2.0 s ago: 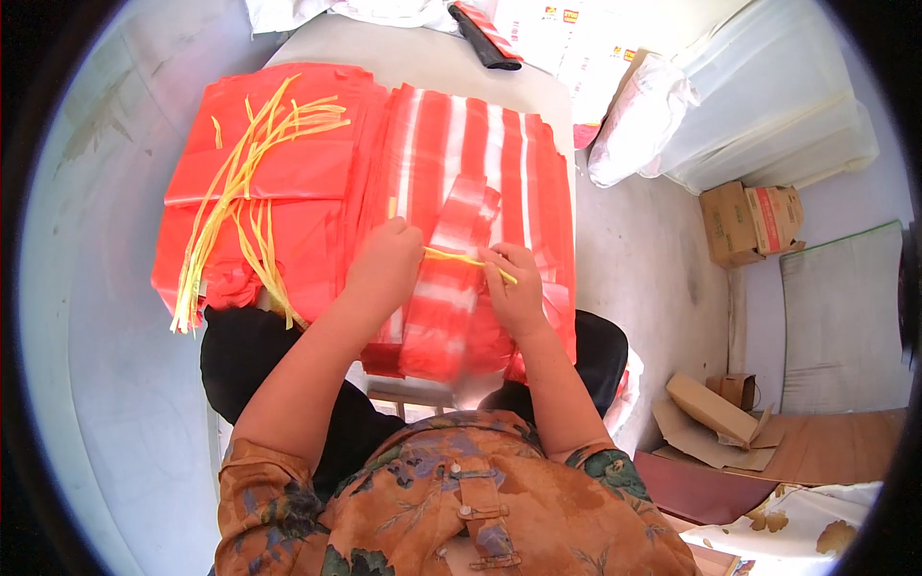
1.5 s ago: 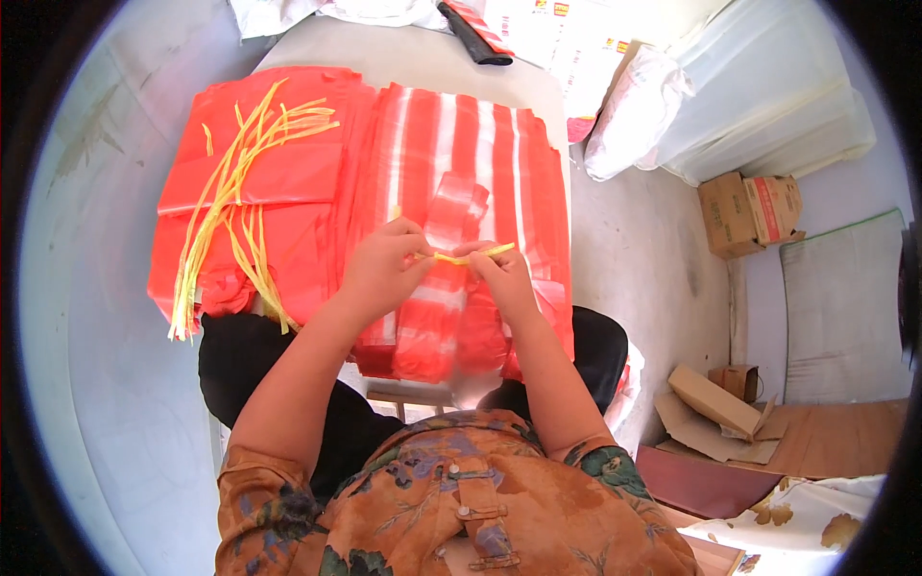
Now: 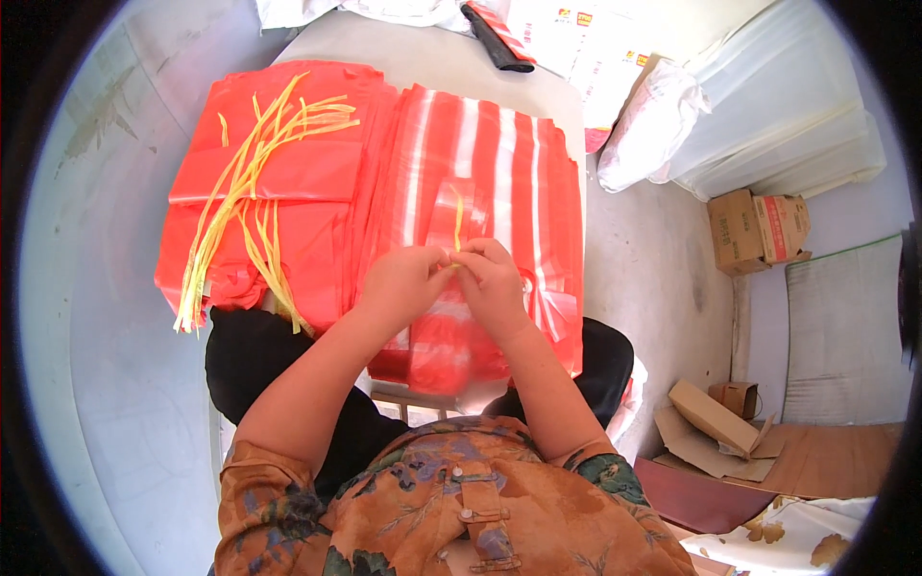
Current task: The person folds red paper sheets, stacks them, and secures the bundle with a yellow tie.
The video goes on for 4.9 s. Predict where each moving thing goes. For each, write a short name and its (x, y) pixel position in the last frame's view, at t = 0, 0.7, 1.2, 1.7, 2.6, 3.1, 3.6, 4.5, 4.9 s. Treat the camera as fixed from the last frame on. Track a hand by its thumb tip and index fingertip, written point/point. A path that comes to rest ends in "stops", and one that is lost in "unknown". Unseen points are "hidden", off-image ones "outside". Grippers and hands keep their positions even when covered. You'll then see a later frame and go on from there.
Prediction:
red and white striped plastic bag bundle: (448, 282) (451, 283) (450, 285) (439, 279) (468, 282) (498, 284) (503, 277) (548, 305) (652, 358)
yellow tie strip: (455, 256) (454, 268) (455, 271) (440, 260) (472, 271) (502, 277) (508, 270) (555, 285) (657, 354)
left hand: (446, 271)/(443, 265) (445, 268)/(440, 265) (426, 256)/(419, 244) (435, 264)/(441, 259) (460, 313)/(454, 278) (459, 342)/(464, 298) (458, 329)/(458, 285) (477, 393)/(465, 334) (456, 395)/(450, 361)
right hand: (462, 267)/(458, 253) (464, 274)/(468, 248) (482, 281)/(491, 256) (477, 260)/(489, 223) (486, 243)/(498, 220) (541, 224)/(558, 207) (567, 213)/(593, 195) (536, 355)/(549, 302) (628, 393)/(660, 367)

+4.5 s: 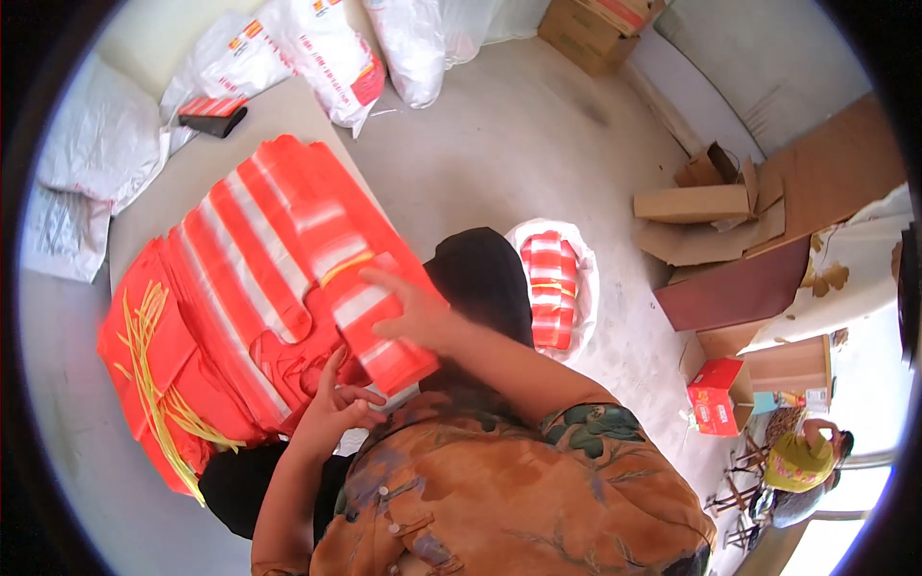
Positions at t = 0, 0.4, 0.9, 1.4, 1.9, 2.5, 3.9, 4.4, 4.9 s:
red and white striped plastic bag bundle: (357, 285) (538, 221) (541, 291) (543, 285) (541, 283) (548, 271) hidden hidden hidden
yellow tie strip: (347, 265) (541, 213) (542, 286) (539, 283) hidden hidden hidden hidden hidden
red and white striped plastic bag bundle: (252, 288) (252, 288) (252, 288) (252, 288) (252, 288) (252, 288) (252, 288) (262, 263) (257, 262)
left hand: (364, 400)/(338, 357) (369, 407)/(357, 380) (358, 409)/(356, 396) (338, 427)/(340, 423) (346, 430)/(347, 426) (360, 420)/(362, 418) (388, 414)/(386, 411) (331, 420)/(348, 407) (203, 348)/(210, 331)
right hand: (380, 334)/(363, 279) (541, 273)/(558, 220) (540, 335)/(551, 325) (529, 312)/(530, 288) (532, 315)/(529, 295) (552, 278)/(551, 266) (323, 312)/(312, 308) (297, 285)/(296, 285) (301, 275)/(298, 279)

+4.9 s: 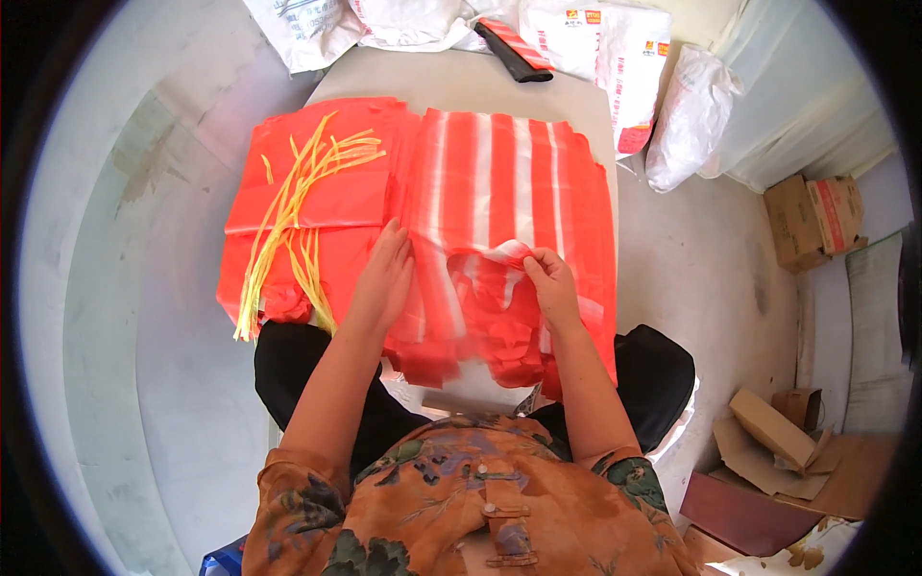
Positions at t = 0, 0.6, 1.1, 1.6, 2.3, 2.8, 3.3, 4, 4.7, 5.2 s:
left hand: (389, 233)/(397, 221) (410, 221)/(403, 211) (422, 288)/(398, 258) (404, 311)/(397, 284) (471, 265)/(471, 236) (460, 275)/(477, 249) (477, 281)/(490, 262) (471, 255)/(475, 264) stops
right hand: (525, 258)/(520, 258) (530, 254)/(526, 253) (520, 256)/(514, 256) (504, 293)/(502, 287) (498, 309)/(495, 305) (498, 310)/(496, 306) (527, 277)/(525, 268) (576, 245)/(581, 227) (592, 260)/(581, 241) (586, 295)/(556, 291)

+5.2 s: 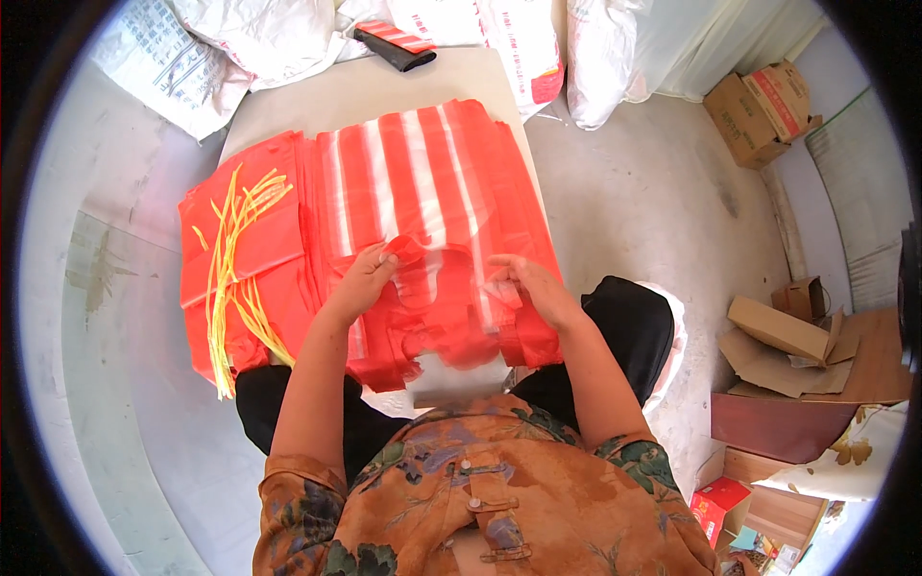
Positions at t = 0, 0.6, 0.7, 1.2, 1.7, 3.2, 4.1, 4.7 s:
red and white striped plastic bag bundle: (408, 199) (404, 205) (401, 203) (397, 203) (397, 194) (401, 192) (402, 213) (405, 249)
left hand: (396, 257)/(402, 263) (406, 278)/(416, 257) (409, 283)/(421, 265) (408, 295)/(423, 270) (406, 292)/(423, 273) (400, 265)/(402, 247) (373, 295)/(385, 281) (381, 332)/(375, 324)
right hand: (513, 256)/(487, 262) (515, 267)/(489, 275) (502, 251)/(479, 263) (414, 219)/(412, 234) (422, 249)/(404, 234) (431, 258)/(417, 245) (453, 277)/(435, 269) (454, 300)/(457, 300)

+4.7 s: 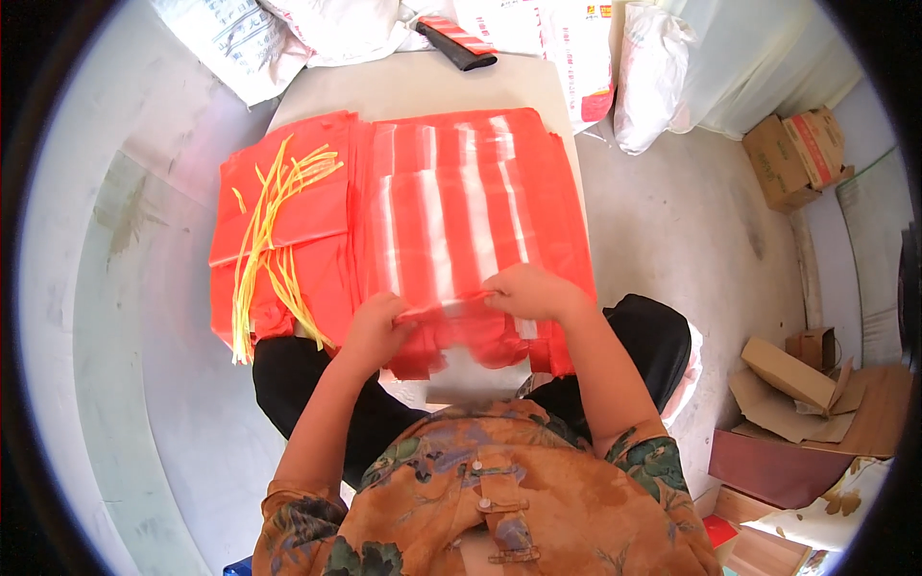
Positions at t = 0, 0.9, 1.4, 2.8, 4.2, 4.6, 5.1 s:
left hand: (413, 320)/(408, 311) (396, 287)/(387, 293) (393, 279)/(385, 292) (384, 310)/(392, 280) (381, 263)/(363, 242) stops
right hand: (490, 299)/(492, 300) (537, 276)/(536, 269) (533, 261)/(535, 258) (534, 290)/(523, 269) (532, 227)/(539, 214) (535, 229)/(543, 215) (540, 227)/(547, 211)

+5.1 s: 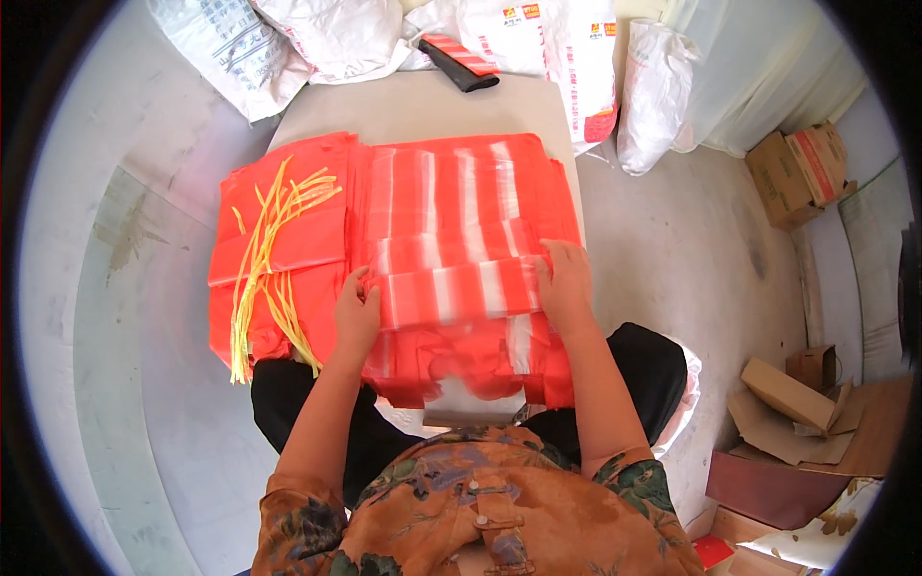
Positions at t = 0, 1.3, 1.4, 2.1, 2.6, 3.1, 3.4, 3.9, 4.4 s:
red and white striped plastic bag bundle: (455, 285) (453, 280) (454, 282) (450, 290) (452, 283) (455, 280) (463, 278) (466, 281) (474, 271)
left hand: (374, 289)/(365, 270) (448, 311)/(433, 262) (447, 311)/(432, 262) (415, 330)/(416, 291) (403, 316)/(414, 282) (404, 278)/(399, 254) (449, 308)/(452, 266) (446, 315)/(449, 265) (415, 291)/(418, 271)
right hand: (539, 258)/(546, 241) (465, 300)/(473, 255) (470, 296)/(477, 252) (491, 318)/(481, 275) (510, 297)/(486, 276) (521, 258)/(519, 244) (467, 301)/(464, 265) (481, 312)/(481, 262) (539, 264)/(529, 250)

